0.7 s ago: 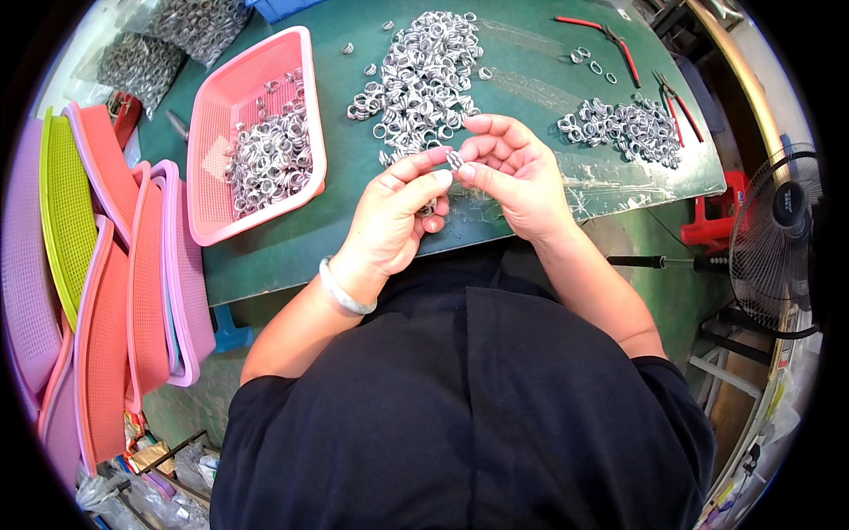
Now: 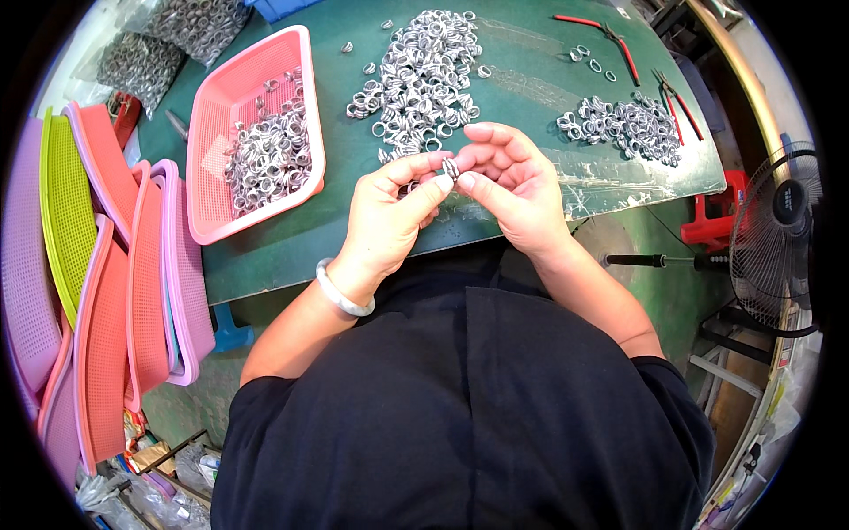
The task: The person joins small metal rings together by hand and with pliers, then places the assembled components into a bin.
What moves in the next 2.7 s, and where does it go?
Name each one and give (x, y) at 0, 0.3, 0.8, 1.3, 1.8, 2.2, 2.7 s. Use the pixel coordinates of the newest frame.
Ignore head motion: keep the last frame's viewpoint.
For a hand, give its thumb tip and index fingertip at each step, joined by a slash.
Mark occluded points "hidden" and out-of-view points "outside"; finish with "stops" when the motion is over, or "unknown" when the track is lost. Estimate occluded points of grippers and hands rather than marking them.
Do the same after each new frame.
ribbed silver metal ring: (451, 168) (449, 170) (452, 174) (450, 179) (444, 184) (446, 181) (413, 193)
small bunch of silver metal rings: (407, 189) (407, 193) (403, 196) (401, 196) (421, 213) (423, 214) (407, 208)
left hand: (446, 181)/(448, 158) (446, 187)/(448, 157) (442, 188)/(435, 169) (442, 186)/(446, 177) (435, 176)/(440, 187) (436, 179)/(441, 188) (404, 176)/(409, 176)
right hand: (467, 179)/(468, 132) (466, 176)/(465, 133) (460, 186)/(469, 126) (461, 191)/(472, 138) (457, 194)/(462, 135) (452, 195)/(459, 133) (450, 152)/(438, 115)

